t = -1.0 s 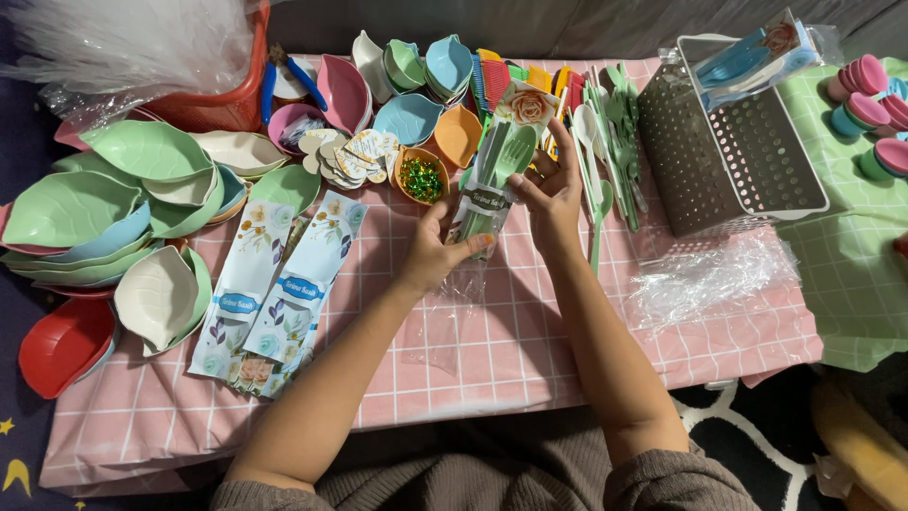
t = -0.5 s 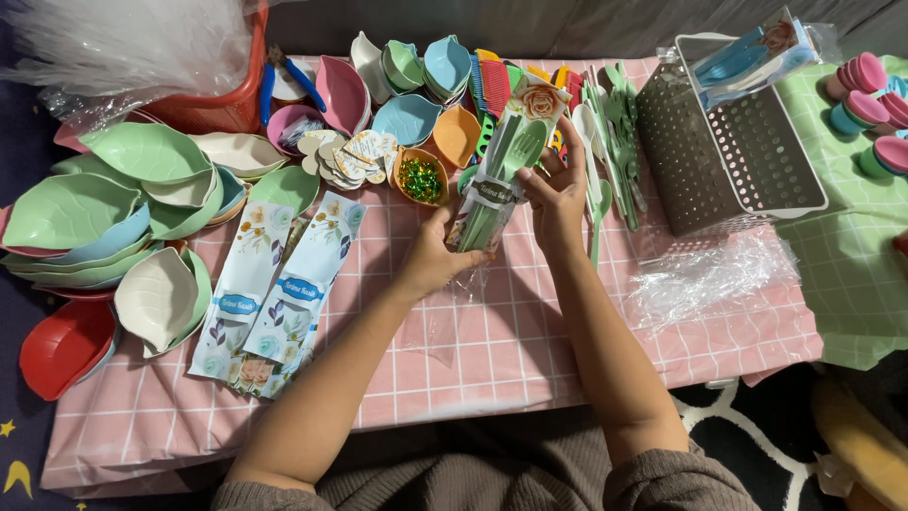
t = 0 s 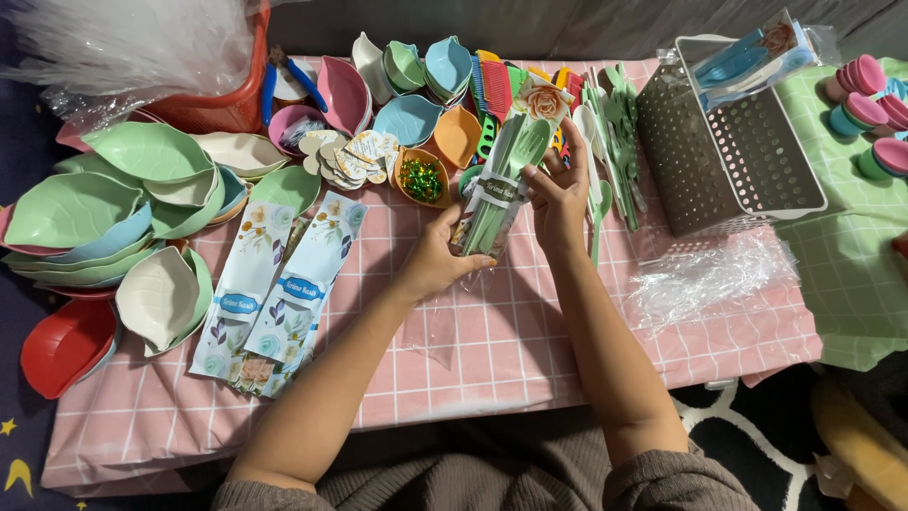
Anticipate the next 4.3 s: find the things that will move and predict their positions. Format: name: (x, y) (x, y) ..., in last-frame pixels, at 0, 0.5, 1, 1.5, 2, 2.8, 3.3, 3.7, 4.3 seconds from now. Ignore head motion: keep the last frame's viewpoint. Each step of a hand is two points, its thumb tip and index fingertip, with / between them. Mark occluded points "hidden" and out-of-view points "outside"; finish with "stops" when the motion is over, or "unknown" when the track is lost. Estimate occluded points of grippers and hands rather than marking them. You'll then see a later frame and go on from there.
green cutlery set on floral card in clear sleeve: (508, 170) (521, 165) (540, 155) (546, 155) (547, 155) (480, 208) (478, 222) (475, 229) (485, 216)
left hand: (498, 262)/(481, 200) (486, 244)/(467, 199) (483, 229)/(466, 194) (485, 261)/(476, 252) (474, 255)/(472, 259) (472, 210)/(466, 197) (470, 214)/(459, 194) (468, 211)/(454, 186) (489, 257)/(457, 194)
right hand: (529, 168)/(570, 123) (539, 161)/(579, 121) (567, 154)/(611, 127) (571, 154)/(611, 135) (573, 155)/(613, 135) (489, 205)/(531, 120) (503, 176)/(514, 134) (494, 186)/(501, 143) (509, 176)/(519, 138)

